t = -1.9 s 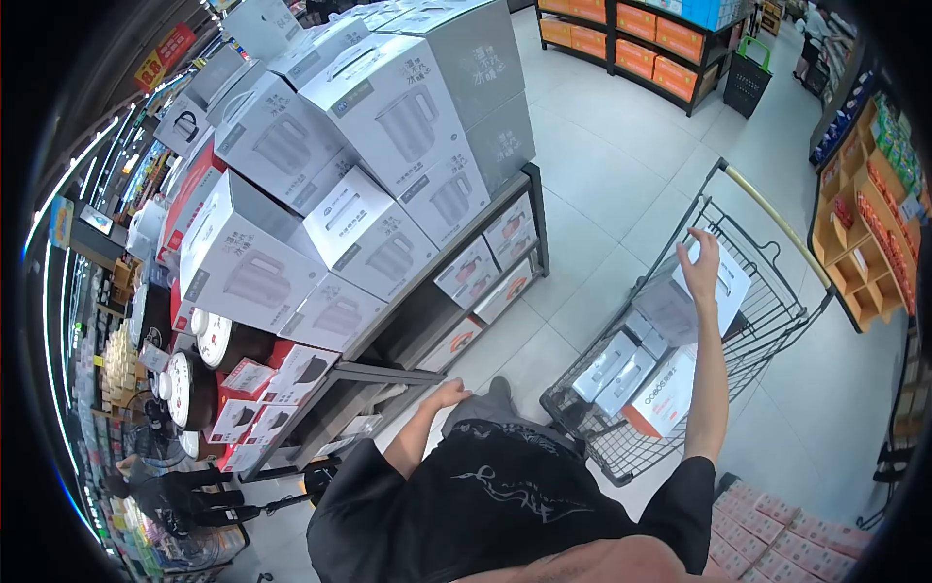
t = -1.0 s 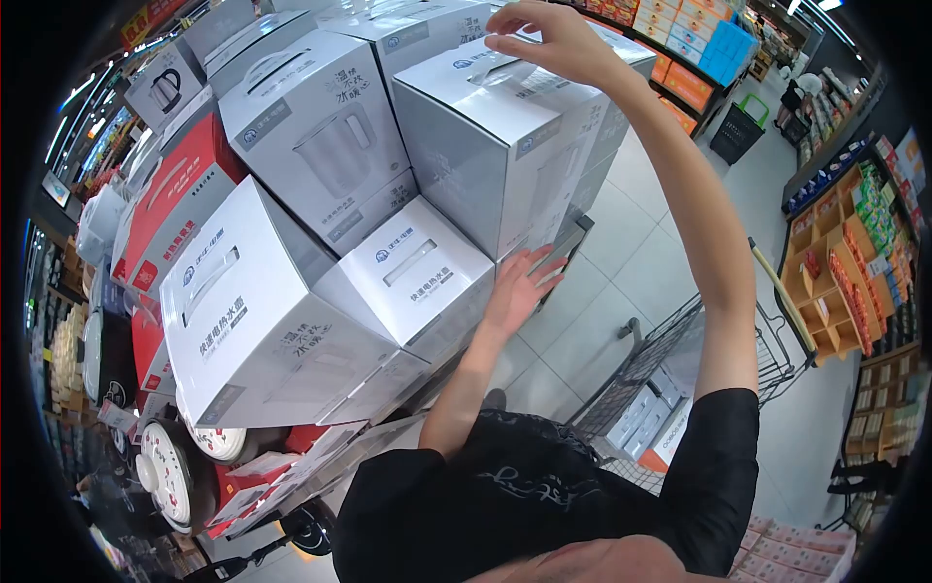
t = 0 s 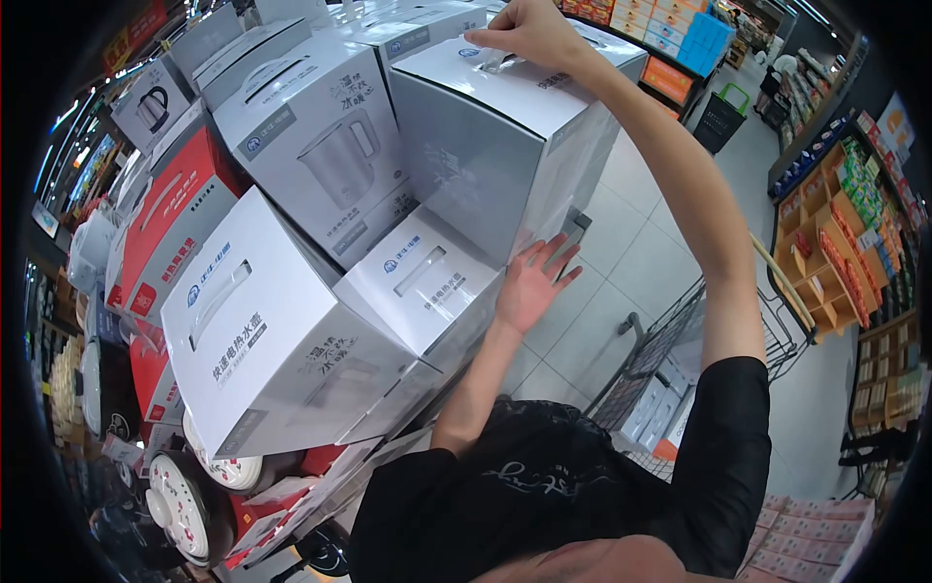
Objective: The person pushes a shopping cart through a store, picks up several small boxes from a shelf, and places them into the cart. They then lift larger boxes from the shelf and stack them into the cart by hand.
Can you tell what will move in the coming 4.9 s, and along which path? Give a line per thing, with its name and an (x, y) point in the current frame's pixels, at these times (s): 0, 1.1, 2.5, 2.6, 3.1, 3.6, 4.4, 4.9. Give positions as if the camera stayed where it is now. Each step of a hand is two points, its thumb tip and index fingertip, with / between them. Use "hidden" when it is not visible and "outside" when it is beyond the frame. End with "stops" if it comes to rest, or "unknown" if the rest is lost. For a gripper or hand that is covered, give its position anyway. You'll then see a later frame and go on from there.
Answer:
wire shopping cart: (676, 364) (676, 364) (676, 364) (676, 364) (676, 364) (694, 360) stops
white kettle box: (502, 138) (639, 313) (752, 415) (752, 417) (758, 431) (776, 430) (775, 363) (764, 351)
left hand: (512, 261)/(551, 244) (541, 432)/(573, 408) (687, 412)/(691, 437) (688, 412)/(690, 438) (698, 430)/(695, 449) (647, 444)/(638, 437) (611, 462)/(606, 446) (610, 466)/(605, 454)
right hand: (476, 34)/(496, 41) (769, 326)/(786, 338) (804, 412)/(803, 425) (805, 412)/(803, 424) (801, 434)/(800, 436) (808, 422)/(806, 428) (803, 346)/(802, 348) (788, 337)/(789, 338)

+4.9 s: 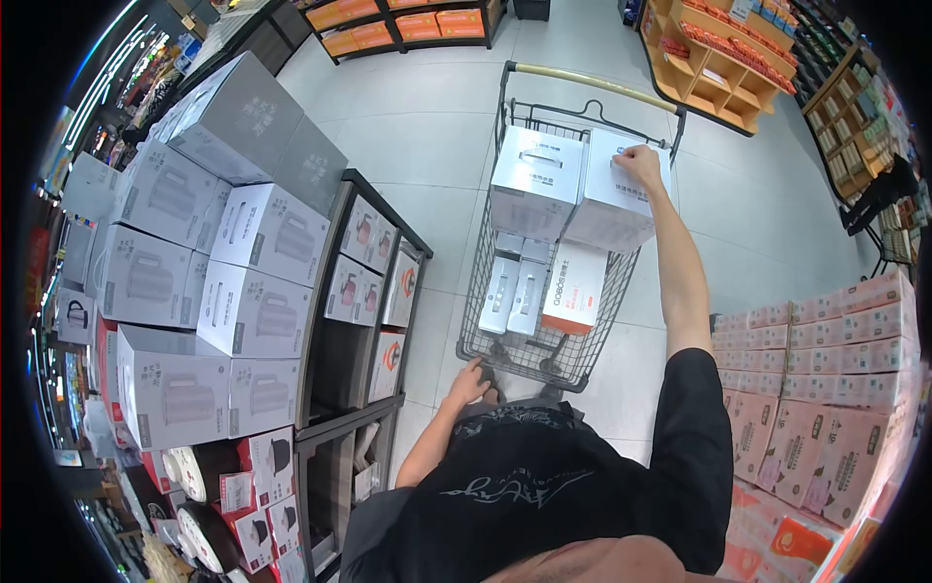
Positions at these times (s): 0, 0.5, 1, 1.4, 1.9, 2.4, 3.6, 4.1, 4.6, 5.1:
wire shopping cart: (561, 240) (562, 239) (562, 242) (561, 243) (561, 249) (561, 251) (541, 247) stops
white kettle box: (617, 189) (617, 194) (613, 198) (617, 201) (619, 209) (609, 219) stops
left hand: (489, 384)/(480, 374) (490, 382)/(480, 376) (489, 380)/(479, 373) (490, 382)/(481, 373) (491, 387)/(481, 380) (486, 393)/(476, 384) (448, 383)/(445, 380) (392, 326)/(393, 325) (338, 322)/(339, 317) (297, 341)/(303, 333)
right hand: (615, 160)/(623, 161) (611, 167)/(620, 167) (602, 189)/(613, 166) (592, 227)/(593, 192) (579, 238)/(575, 197) (576, 289)/(580, 252) (568, 349)/(579, 333) (428, 301)/(430, 286) (248, 292)/(237, 279) (214, 327)/(205, 313)

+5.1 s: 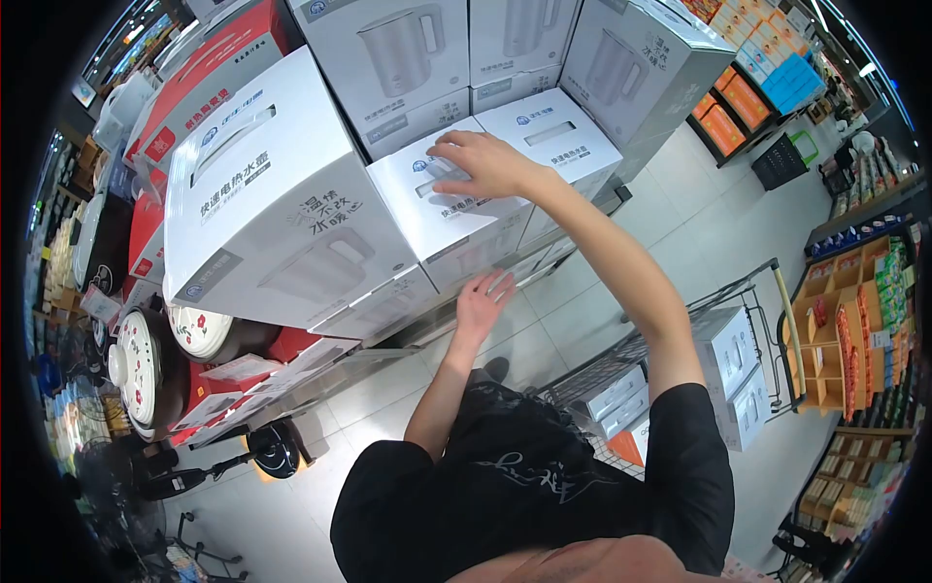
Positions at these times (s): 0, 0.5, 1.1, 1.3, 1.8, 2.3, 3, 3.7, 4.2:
white kettle box: (451, 204) (460, 214) (463, 223) (464, 225) (472, 241) (485, 259) (499, 282) (516, 304) (606, 352)
left hand: (478, 280)/(488, 276) (462, 282)/(474, 279) (460, 295)/(479, 295) (465, 295)/(476, 293) (454, 320)/(478, 312) (449, 337)/(497, 323) (468, 359)/(514, 346) (494, 391)/(533, 371) (575, 376)/(592, 381)
right hand: (440, 190)/(435, 156) (405, 168)/(423, 150) (391, 176)/(423, 165) (391, 178)/(426, 165) (398, 199)/(435, 185) (422, 214)/(457, 202) (445, 247)/(482, 230) (503, 297)/(536, 283) (656, 341)/(671, 335)

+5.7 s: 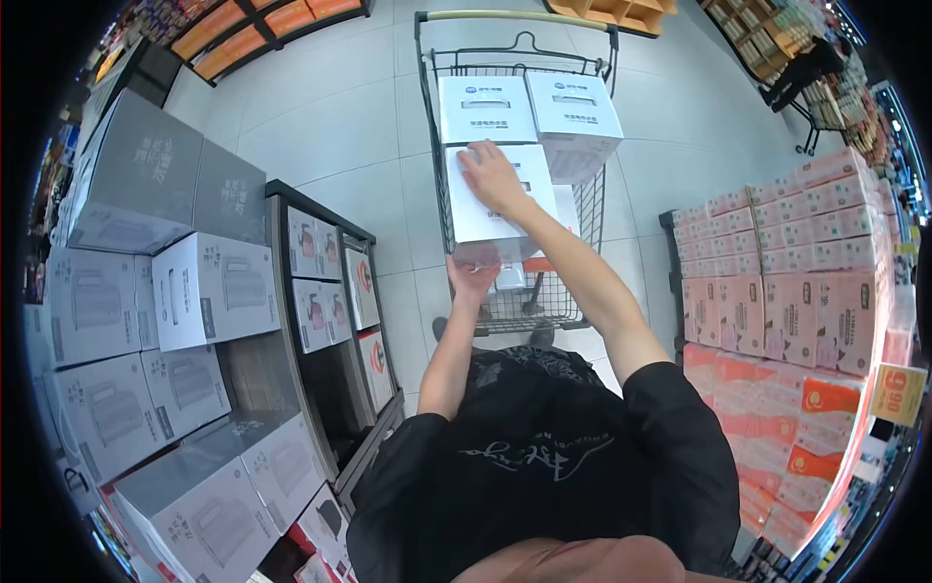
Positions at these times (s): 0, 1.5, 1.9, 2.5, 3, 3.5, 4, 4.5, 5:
white kettle box: (216, 290) (216, 290) (216, 290) (216, 290) (211, 321) (236, 307) (224, 366) (419, 106) (491, 44)
left hand: (446, 254)/(475, 259) (463, 242)/(451, 248) (439, 313)/(439, 314) (380, 379)/(386, 378) (229, 375)/(239, 364) (232, 351)/(240, 340) (237, 441)/(234, 402) (314, 151)/(346, 122) (434, 9)/(459, 26)
right hand: (464, 175)/(466, 155) (547, 232)/(552, 216) (611, 314)/(620, 300) (516, 318)/(507, 301) (204, 278)/(233, 252) (230, 279)/(257, 252) (242, 349)/(244, 282) (528, 150)/(523, 95) (546, 56)/(550, 50)

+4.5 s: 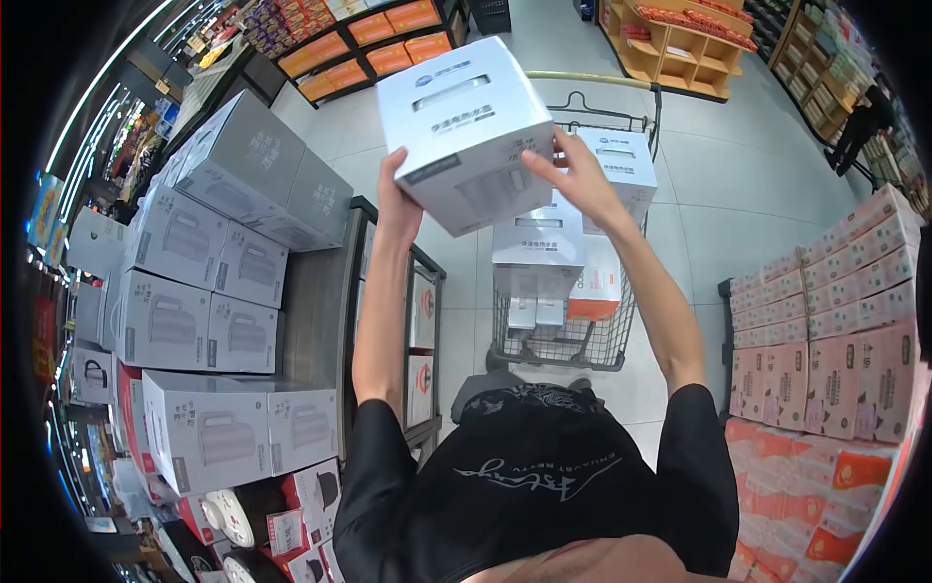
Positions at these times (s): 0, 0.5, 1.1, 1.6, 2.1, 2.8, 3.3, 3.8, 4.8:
white kettle box: (469, 134) (525, 91) (521, 101) (531, 96) (535, 79) (533, 74) (529, 78) stops
left hand: (399, 148)/(422, 139) (491, 70)/(513, 83) (475, 83)/(504, 92) (514, 144)/(496, 128) (512, 107)/(510, 102) (518, 107)/(508, 104) (518, 115)/(508, 118) (503, 153)/(489, 148) (516, 353)/(503, 341)
right hand: (523, 158)/(535, 129) (568, 105)/(578, 102) (560, 137)/(582, 117) (557, 148)/(578, 126) (562, 119)/(582, 107) (561, 115)/(581, 117) (558, 120)/(580, 122) (601, 181)/(620, 169) (618, 363)/(624, 341)

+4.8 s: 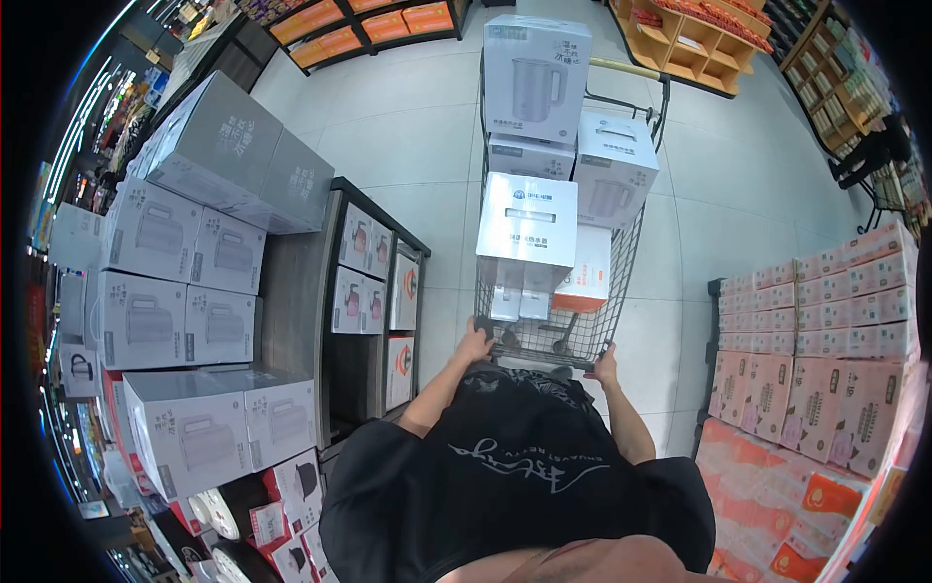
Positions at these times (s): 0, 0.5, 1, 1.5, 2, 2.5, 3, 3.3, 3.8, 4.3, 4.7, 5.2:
wire shopping cart: (561, 226) (558, 212) (545, 196) (534, 180) (518, 162) (504, 142) (489, 128) (477, 129) (484, 142) (477, 151) (470, 146) (455, 147)
left hand: (493, 344)/(481, 330) (493, 340)/(487, 339) (494, 320)/(486, 320) (499, 306)/(493, 307) (511, 279)/(505, 283) (540, 238)/(524, 250) (545, 207)/(530, 223) (541, 197)/(529, 214) (553, 215)/(543, 233) (557, 216)/(548, 234) (560, 197)/(557, 218) (552, 189)/(547, 209)
right hand: (598, 361)/(605, 339) (604, 344)/(609, 322) (608, 314)/(611, 298) (609, 287)/(608, 269) (609, 240)/(611, 224) (609, 200)/(605, 183) (595, 159)/(592, 149) (585, 152)/(584, 147) (597, 172)/(591, 159) (589, 164)/(583, 151) (577, 146)/(573, 141) (569, 138)/(559, 130)

